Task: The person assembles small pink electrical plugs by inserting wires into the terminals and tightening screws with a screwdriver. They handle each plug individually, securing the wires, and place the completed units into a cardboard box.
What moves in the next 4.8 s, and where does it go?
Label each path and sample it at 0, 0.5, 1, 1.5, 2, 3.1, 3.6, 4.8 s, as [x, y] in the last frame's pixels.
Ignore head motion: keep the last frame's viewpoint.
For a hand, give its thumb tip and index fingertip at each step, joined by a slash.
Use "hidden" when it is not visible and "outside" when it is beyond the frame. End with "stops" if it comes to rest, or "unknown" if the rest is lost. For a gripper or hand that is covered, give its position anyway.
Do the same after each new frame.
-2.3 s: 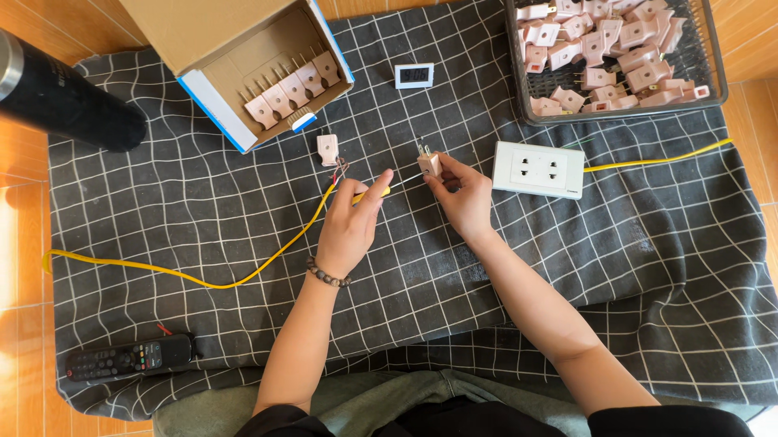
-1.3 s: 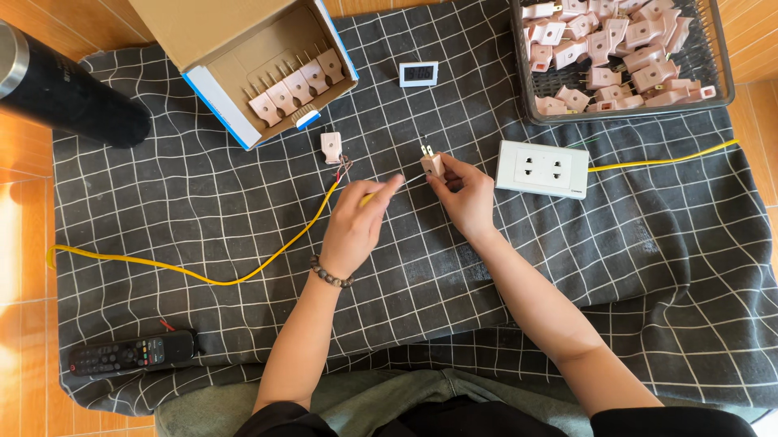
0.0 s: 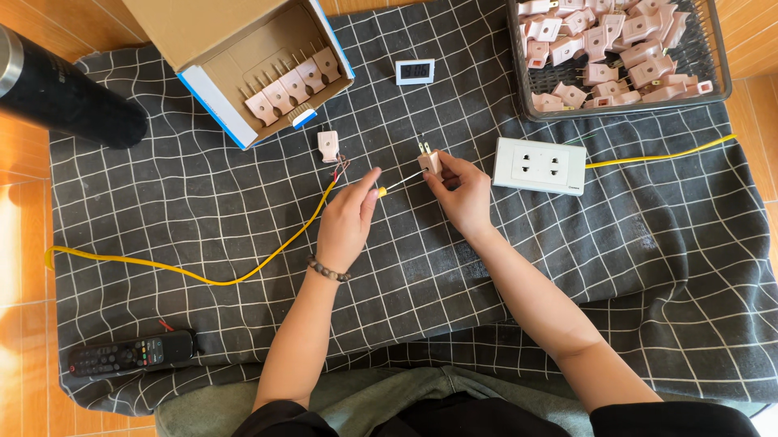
left hand: [374, 194]/[379, 169] [376, 196]/[385, 173] [379, 200]/[385, 174] [374, 196]/[379, 167] [382, 205]/[398, 184] [378, 198]/[377, 175] [378, 195]/[378, 182] [392, 207]/[393, 197]

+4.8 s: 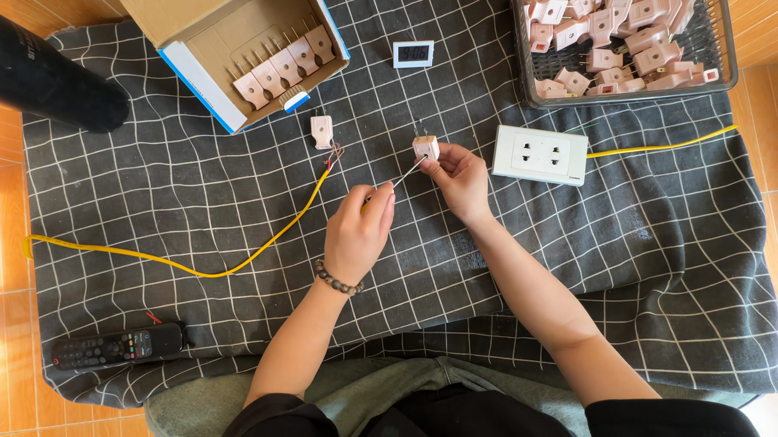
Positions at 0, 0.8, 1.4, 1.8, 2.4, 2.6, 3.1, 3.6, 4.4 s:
yellow and blue screwdriver: [384, 191] [372, 182] [353, 177] [351, 182] [341, 177] [341, 178] [349, 182] stops
pink electrical plug: [425, 148] [430, 143] [392, 181] stops
left hand: [389, 197]/[390, 187] [372, 185]/[372, 174] [390, 186]/[364, 185] [391, 187]/[362, 190] [385, 189]/[358, 187] [385, 190]/[358, 189] [388, 194]/[362, 193] [388, 191]/[361, 188] [390, 190]/[362, 185]
right hand: [420, 160]/[425, 147] [424, 154]/[428, 144] [390, 197]/[390, 177] [390, 201]/[388, 178] [421, 126]/[428, 113] [419, 128]/[419, 124] [403, 179]/[396, 175] [400, 189]/[391, 183] [391, 198]/[390, 183]

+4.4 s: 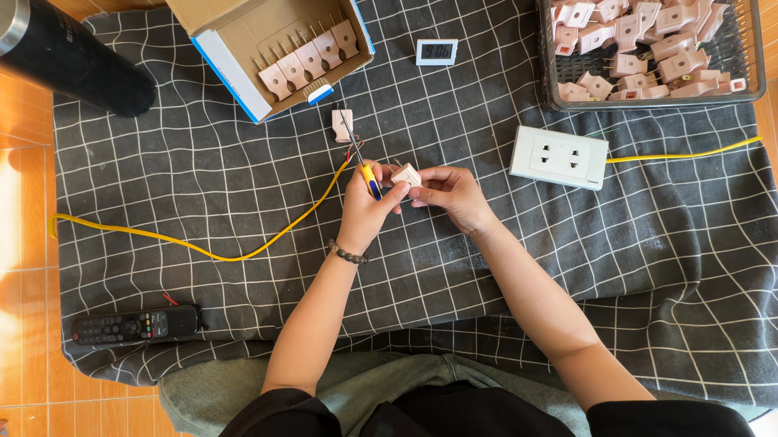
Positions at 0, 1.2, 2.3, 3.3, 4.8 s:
yellow and blue screwdriver: [366, 170] [400, 182] [403, 164] [391, 171] [395, 158]
pink electrical plug: [406, 178] [447, 141] stops
left hand: [407, 184]/[379, 177] [399, 196]/[393, 182] [397, 168]/[414, 143] [385, 162]/[378, 174] [387, 166]/[400, 138]
right hand: [407, 192]/[406, 177] [444, 152]/[448, 144] [437, 154]/[450, 142] stops

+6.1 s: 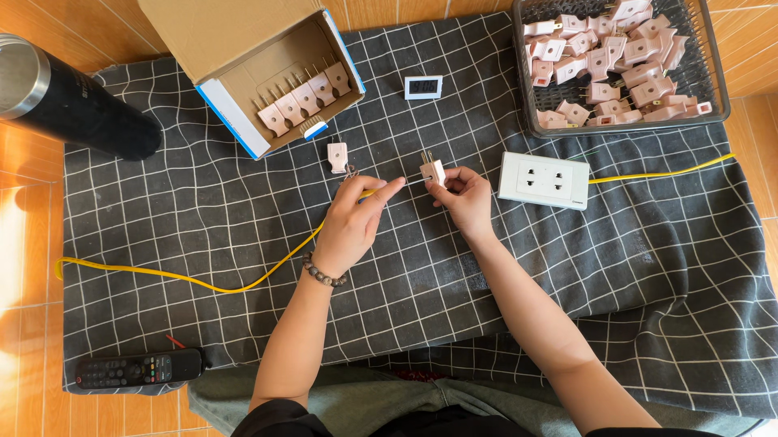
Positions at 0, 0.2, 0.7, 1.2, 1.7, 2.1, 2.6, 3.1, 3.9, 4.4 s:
left hand: [382, 199]/[404, 180] [376, 196]/[388, 173] [382, 200]/[396, 171] [377, 196]/[389, 173] [384, 199]/[398, 179] [381, 198]/[395, 177] [375, 193]/[372, 165] [377, 195]/[389, 171] [379, 195]/[387, 165] [361, 184]/[374, 172]

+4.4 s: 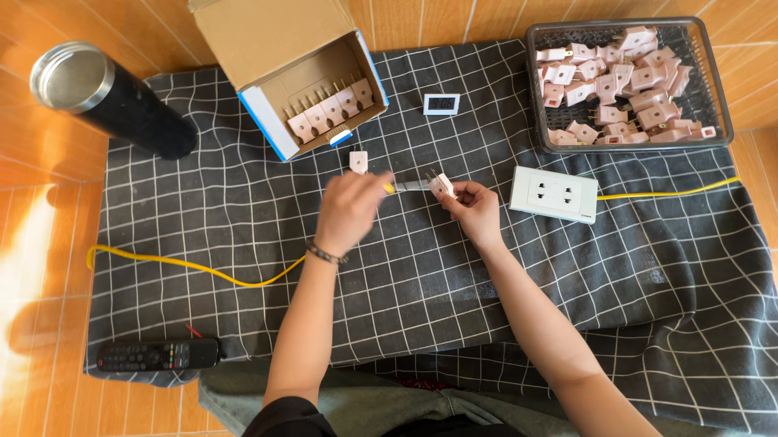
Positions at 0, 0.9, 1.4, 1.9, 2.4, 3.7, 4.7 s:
yellow and blue screwdriver: [389, 188] [287, 175] [275, 181] [269, 182] [268, 181] [310, 186] [309, 186]
pink electrical plug: [441, 187] [338, 149] [276, 138] [285, 145] stops
left hand: [381, 190]/[393, 179] [305, 161]/[286, 177] [282, 164]/[276, 178] [280, 166]/[274, 176] [278, 165]/[274, 173] [315, 175]/[313, 179] [315, 176]/[314, 180]
right hand: [438, 194]/[446, 188] [353, 154]/[351, 145] [292, 145]/[291, 142] [296, 145]/[302, 150] [310, 137]/[312, 138] [556, 119]/[570, 94] [609, 78]/[612, 113]

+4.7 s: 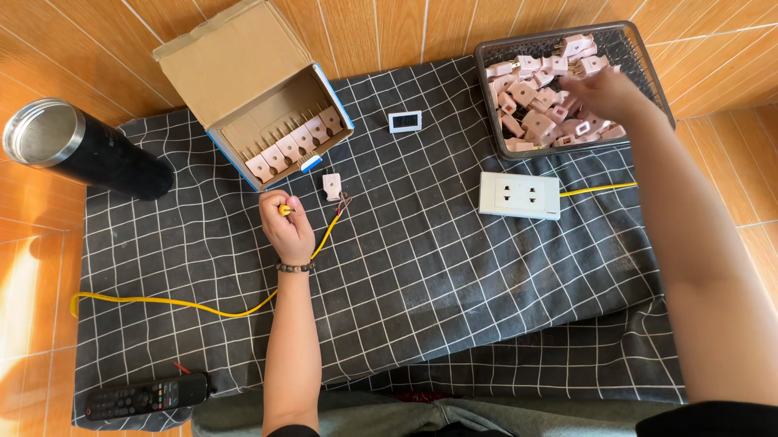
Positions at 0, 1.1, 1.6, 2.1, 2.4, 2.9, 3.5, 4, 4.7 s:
yellow and blue screwdriver: [284, 210] [368, 206] [369, 204] [377, 220] [384, 226] [379, 221] [373, 215] [372, 214] [378, 217]
left hand: [289, 199]/[289, 204] [373, 211]/[361, 195] [369, 211]/[361, 201] [376, 223]/[375, 217] [387, 230]/[382, 224] [381, 219]/[377, 220] [371, 219]/[368, 207] [367, 220]/[370, 210] [377, 223]/[377, 214]
right hand: [561, 80]/[570, 111] [435, 175]/[409, 180] [425, 193]/[402, 181] [413, 199]/[412, 185] [412, 199]/[410, 186] [410, 201]/[417, 184] [414, 199]/[422, 182] [412, 200]/[421, 183] [423, 189]/[423, 179]

